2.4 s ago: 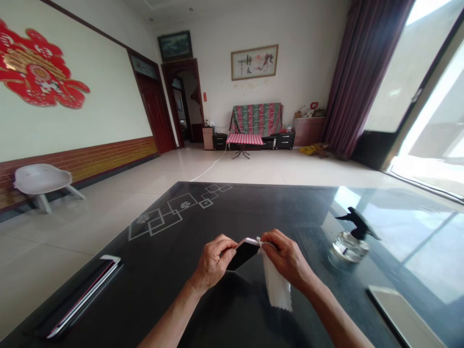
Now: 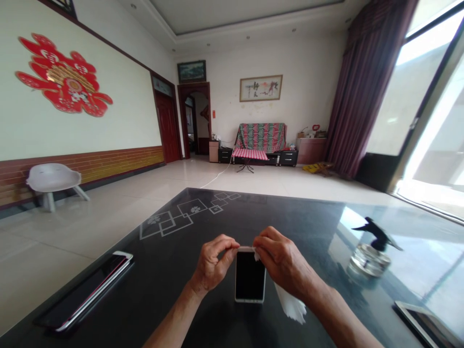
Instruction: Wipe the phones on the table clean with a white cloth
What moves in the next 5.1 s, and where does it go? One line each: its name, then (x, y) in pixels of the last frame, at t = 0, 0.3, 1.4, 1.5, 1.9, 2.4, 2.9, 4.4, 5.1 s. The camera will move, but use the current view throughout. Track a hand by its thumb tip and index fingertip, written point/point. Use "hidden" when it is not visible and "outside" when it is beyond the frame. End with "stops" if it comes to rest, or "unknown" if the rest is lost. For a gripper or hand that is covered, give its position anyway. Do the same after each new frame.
white smartphone with black screen: (250, 276) (249, 273) (258, 277) (257, 275) (258, 262) (259, 278) (274, 319) (273, 274) (261, 270)
white cloth: (287, 295) (281, 285) (294, 295) (294, 294) (302, 290) (297, 295) (305, 304) (282, 279) (299, 264)
left hand: (236, 249)/(241, 249) (236, 251)/(240, 251) (237, 255)/(241, 257) (235, 255)/(240, 258) (244, 245)/(248, 246) (241, 255)/(245, 257) (245, 275)/(250, 277) (251, 249)/(257, 248) (245, 243)/(250, 240)
right hand: (259, 244)/(255, 255) (256, 243)/(252, 250) (262, 250)/(258, 257) (260, 249)/(257, 256) (268, 245)/(262, 249) (256, 251)/(255, 260) (273, 264)/(269, 269) (275, 249)/(272, 252) (279, 238)/(278, 242)

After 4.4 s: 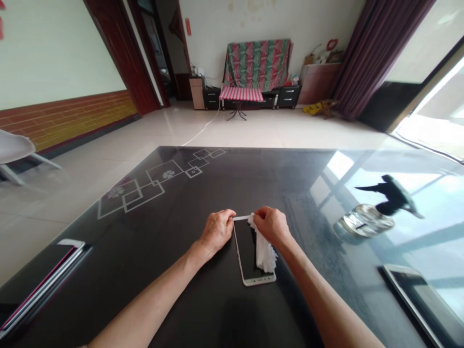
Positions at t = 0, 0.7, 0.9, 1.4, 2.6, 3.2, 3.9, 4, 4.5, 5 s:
white smartphone with black screen: (253, 248) (239, 244) (239, 242) stops
white cloth: (264, 247) (284, 236) (274, 242) (241, 240) (263, 251) (268, 217) (283, 264) (284, 265) (269, 222) (259, 254)
left hand: (231, 220)/(238, 218) (225, 213)/(231, 209) (226, 213)/(233, 211) (229, 214)/(233, 217) stops
right hand: (258, 217)/(255, 219) (264, 206)/(263, 210) (256, 213)/(254, 215) (244, 239)/(237, 243) (235, 261)/(231, 269) (240, 219)/(236, 222) (250, 273)/(246, 278) (250, 273)/(246, 280) (240, 220)/(237, 225) (230, 266)/(229, 274)

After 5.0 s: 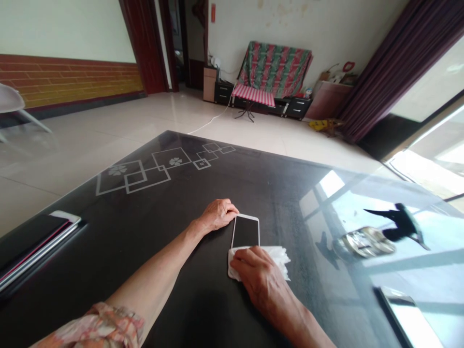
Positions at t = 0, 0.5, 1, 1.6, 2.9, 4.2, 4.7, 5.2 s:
white smartphone with black screen: (244, 245) (246, 249) (255, 276) (255, 276) (254, 252) (278, 262) (279, 258) (335, 300)
white cloth: (268, 259) (324, 273) (259, 247) (241, 236) (209, 267) (206, 253) stops
left hand: (235, 213)/(239, 216) (234, 214)/(240, 215) (254, 248)/(256, 245) (248, 239)/(248, 240) (223, 225)/(232, 218) (260, 263)/(262, 234) (243, 242)/(245, 225) (259, 255)/(267, 242)
right hand: (237, 266)/(234, 274) (279, 265)/(270, 271) (265, 243)/(257, 244) (252, 239)/(238, 233) (249, 273)/(251, 229) (281, 254)/(290, 235) (263, 261)/(280, 232) (322, 304)/(333, 266)

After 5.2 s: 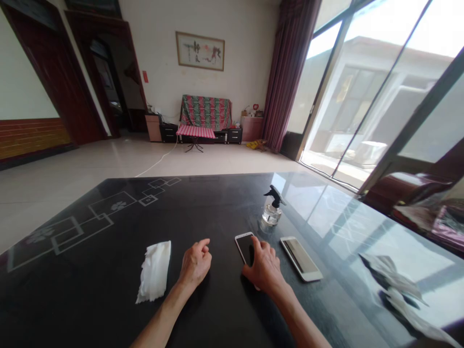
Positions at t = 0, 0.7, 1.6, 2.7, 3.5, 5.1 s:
white smartphone with black screen: (249, 256) (254, 257) (281, 252) (298, 257) (298, 257) (295, 250)
left hand: (203, 253)/(209, 241) (204, 251)/(211, 242) (206, 251)/(213, 244) (206, 251)/(213, 244) (206, 251)/(214, 244) (192, 252)/(205, 243)
right hand: (249, 266)/(252, 238) (252, 269)/(255, 239) (283, 263)/(282, 234) (294, 261)/(298, 237) (292, 259)/(299, 238) (223, 263)/(220, 242)

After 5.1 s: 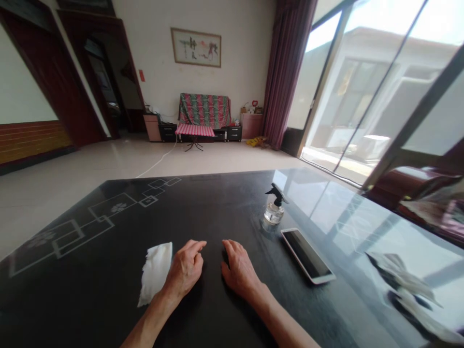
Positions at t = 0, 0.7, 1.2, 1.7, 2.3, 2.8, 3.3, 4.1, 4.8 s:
white cloth: (155, 272) (155, 272) (155, 272) (155, 272) (155, 272) (155, 272) (155, 272) (155, 272) (163, 265)
dark blue smartphone with red edge: hidden outside outside outside (153, 258) (186, 261) (192, 256) (196, 257) (199, 264)
left hand: (196, 252)/(208, 244) (104, 276)/(111, 263) outside outside (157, 275)/(141, 240) (177, 255)/(180, 245) (184, 258)/(192, 250) (182, 257)/(189, 250) (159, 259)/(154, 242)

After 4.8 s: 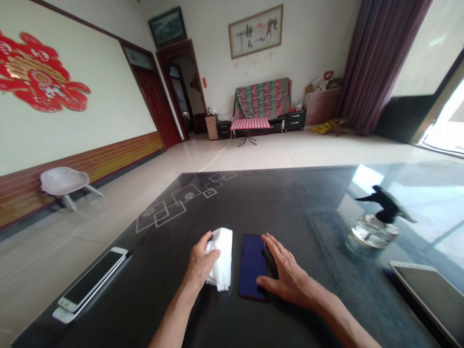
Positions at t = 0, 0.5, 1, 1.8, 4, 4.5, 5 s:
white cloth: (220, 258) (283, 254) (267, 246) (269, 244) (258, 225) stops
clear spray bottle with black trigger: (376, 223) (376, 223) (376, 223) (376, 221) (294, 276) stops
left hand: (217, 250)/(213, 233) (275, 238)/(276, 237) (264, 235)/(264, 236) (268, 237)/(266, 237) (253, 219)/(257, 219) (251, 217)/(255, 217) (250, 217)/(254, 216)
right hand: (263, 278)/(264, 235) (279, 250)/(272, 236) (403, 222)/(410, 215) (377, 215)/(369, 210) (283, 271)/(275, 259) (286, 274)/(278, 253) (289, 275)/(280, 262)

